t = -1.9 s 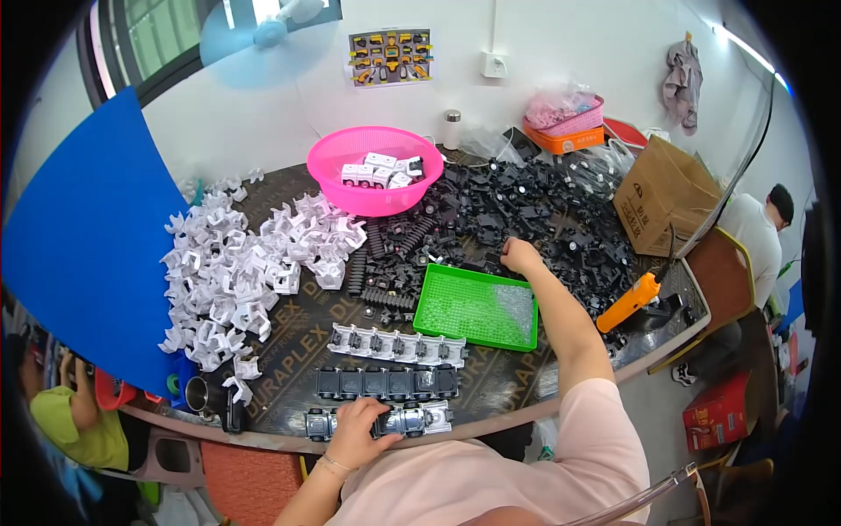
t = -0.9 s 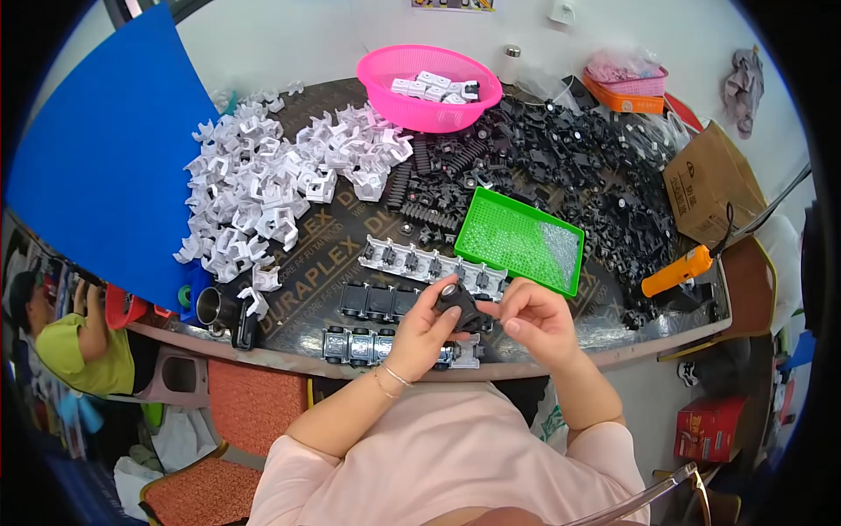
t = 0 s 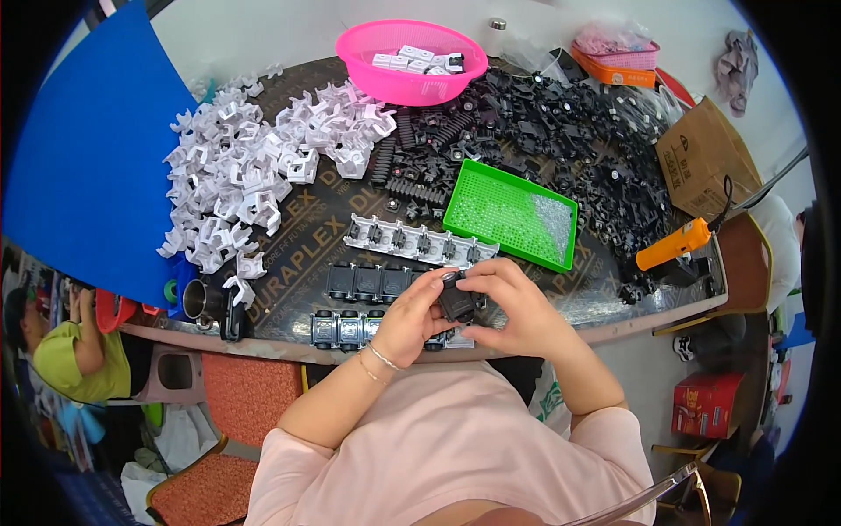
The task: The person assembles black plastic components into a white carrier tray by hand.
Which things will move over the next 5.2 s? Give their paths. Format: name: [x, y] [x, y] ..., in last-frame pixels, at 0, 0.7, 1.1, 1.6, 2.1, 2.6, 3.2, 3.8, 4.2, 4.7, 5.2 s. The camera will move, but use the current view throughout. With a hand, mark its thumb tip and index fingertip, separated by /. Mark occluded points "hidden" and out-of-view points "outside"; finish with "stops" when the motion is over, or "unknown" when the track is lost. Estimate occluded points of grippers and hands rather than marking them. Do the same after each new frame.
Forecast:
black plastic wheeled chassis: [457, 299] [442, 304] [449, 312] [452, 323] [451, 324] [451, 321] [458, 314] [471, 286] stops
white plastic carrier row: [422, 243] [422, 243] [422, 243] [422, 243] [422, 243] [422, 243] [422, 243] [423, 245] [429, 254] [428, 248] [439, 245]
left hand: [434, 280]/[455, 270] [429, 280]/[450, 269] [437, 295]/[451, 293] [445, 323]/[442, 313] [446, 327]/[441, 320] [442, 326]/[440, 319] [433, 328]/[430, 316] [338, 251]/[332, 232] [344, 258]/[349, 248] [338, 260]/[354, 242] [327, 258]/[336, 245]
right hand: [473, 322]/[474, 289] [481, 340]/[491, 327] [462, 344]/[451, 293] [468, 354]/[466, 304] [469, 354]/[465, 307] [468, 351]/[465, 305] [461, 368]/[463, 332] [495, 278]/[506, 256] [493, 255]/[495, 240] [499, 252]/[507, 238] [510, 163]/[515, 156]

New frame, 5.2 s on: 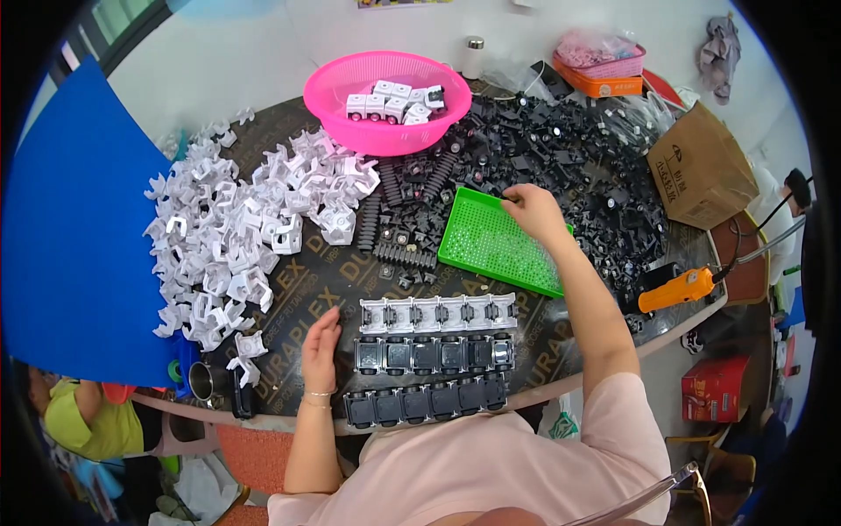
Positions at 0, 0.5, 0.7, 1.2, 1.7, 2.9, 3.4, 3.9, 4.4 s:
black plastic wheeled chassis: hidden hidden hidden [517, 142] [522, 166] [438, 402] [439, 396] [440, 387] [426, 307]
left hand: [325, 331]/[331, 314] [305, 333]/[315, 326] [303, 335]/[314, 330] [305, 336]/[313, 334] [301, 327]/[306, 325] [414, 404]/[427, 372] [419, 397]/[425, 370] [431, 407]/[429, 375] [384, 376]/[363, 347]
right hand: [501, 207]/[505, 197] [429, 180]/[451, 146] [475, 155]/[489, 140] [513, 150]/[521, 139] [532, 182]/[541, 143] [442, 418]/[449, 387] [449, 405]/[451, 384] [449, 397]/[448, 365] [421, 340]/[416, 290]

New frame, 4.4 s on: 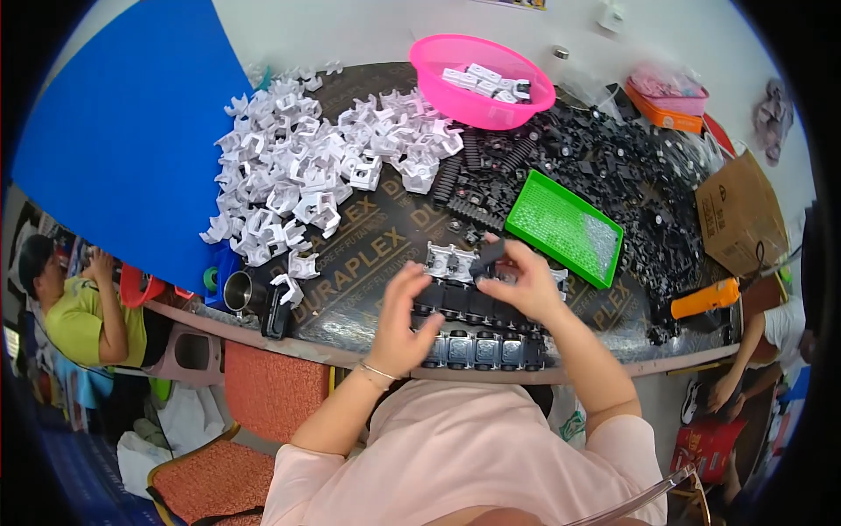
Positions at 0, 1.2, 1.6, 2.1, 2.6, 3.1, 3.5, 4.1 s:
black plastic wheeled chassis: [489, 260] [437, 263] [432, 268] [438, 266] stops
black plastic wheeled chassis: hidden hidden hidden hidden hidden hidden [597, 155] [556, 180]
left hand: [435, 318]/[426, 281] [422, 282]/[426, 268] [423, 284]/[427, 274] [421, 283]/[425, 275] [425, 284]/[424, 272] [291, 418]/[307, 395] [245, 510]/[263, 515] [270, 427]/[300, 435]
right hand: [478, 290]/[482, 244] [442, 284]/[434, 244] [441, 291]/[433, 250] [443, 283]/[435, 243] [444, 291]/[438, 249] [556, 182]/[562, 168] [590, 158]/[607, 151] [546, 200]/[561, 167]

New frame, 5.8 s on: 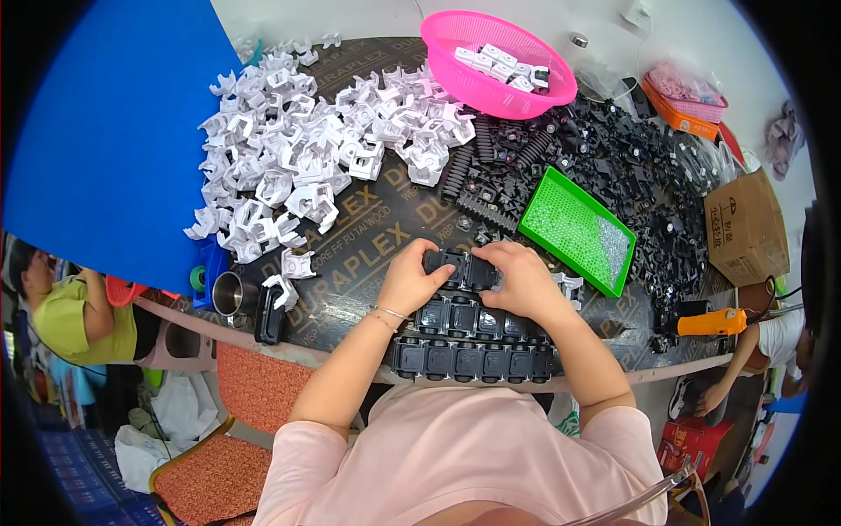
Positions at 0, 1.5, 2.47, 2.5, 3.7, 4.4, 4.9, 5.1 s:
black plastic wheeled chassis: hidden hidden hidden hidden [617, 153] [497, 282] [501, 270] [509, 271]
left hand: [449, 268]/[434, 250] [441, 273]/[425, 256] [428, 275]/[419, 262] [427, 276]/[418, 263] [377, 272]/[366, 258] [467, 297]/[466, 271] [481, 269]/[464, 267] [489, 270]/[470, 267]
right hand: [489, 294]/[480, 253] [514, 230]/[488, 238] [611, 175]/[618, 171] [612, 176]/[618, 170] [603, 162]/[608, 152] [495, 314]/[511, 263] [503, 294]/[502, 239] [507, 296]/[507, 248]

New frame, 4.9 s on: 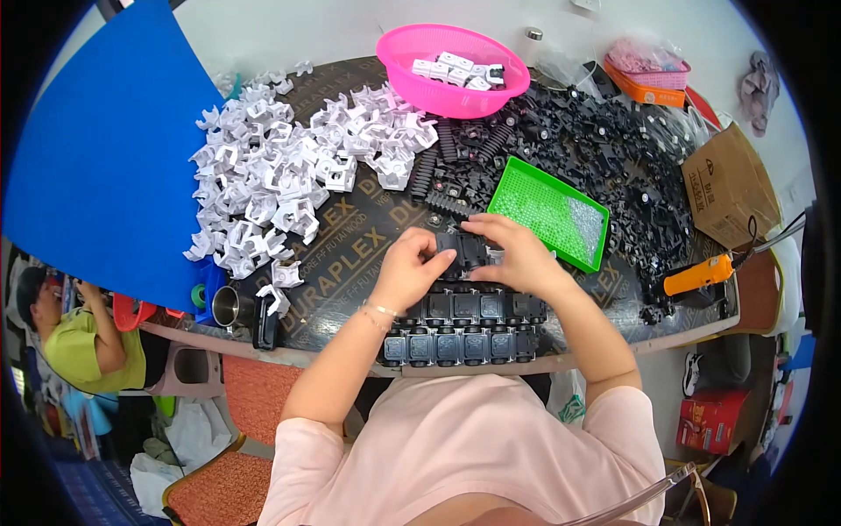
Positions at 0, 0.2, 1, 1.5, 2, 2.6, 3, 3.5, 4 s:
black plastic wheeled chassis: [461, 252] [475, 256] [480, 260] [477, 261] [469, 259] stops
black plastic wheeled chassis: hidden hidden hidden hidden [601, 163] [505, 216] [474, 254] [474, 263] [471, 271]
left hand: [452, 258]/[436, 259] [463, 261]/[445, 261] [457, 271]/[442, 273] [452, 274]/[433, 271] [435, 270]/[420, 259] [470, 229]/[496, 225] [460, 256]/[463, 238] [454, 262]/[453, 254] [455, 273]/[448, 267]
right hand: [476, 280]/[467, 228] [483, 283]/[476, 237] [478, 289]/[473, 246] [485, 275]/[480, 257] [591, 171]/[597, 164] [520, 239]/[522, 237] [535, 277]/[541, 267] [479, 283]/[486, 254] [482, 286]/[484, 258]

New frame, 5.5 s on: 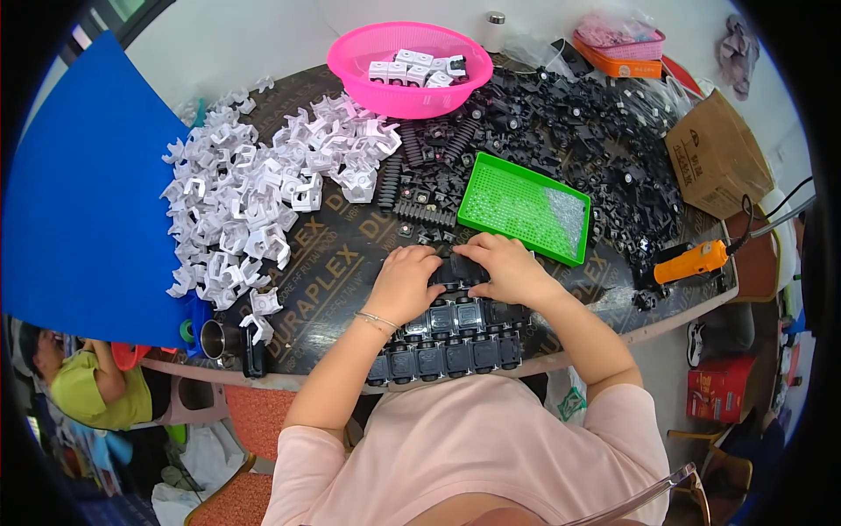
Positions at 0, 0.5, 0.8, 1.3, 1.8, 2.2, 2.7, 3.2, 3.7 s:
black plastic wheeled chassis: hidden hidden hidden hidden hidden hidden hidden [593, 152] [468, 258]
left hand: [439, 291]/[438, 262] [439, 289]/[437, 265] [440, 289]/[438, 266] [440, 289]/[440, 267] [441, 288]/[440, 267] [440, 290]/[439, 267] [435, 291]/[434, 268] [434, 300]/[431, 277] [450, 234]/[459, 232]
right hand: [476, 294]/[459, 248] [478, 295]/[459, 247] [478, 297]/[459, 248] [479, 296]/[456, 248] [480, 297]/[455, 248] [477, 297]/[456, 251] [458, 299]/[452, 244] [584, 154]/[589, 149] [489, 240]/[476, 230]

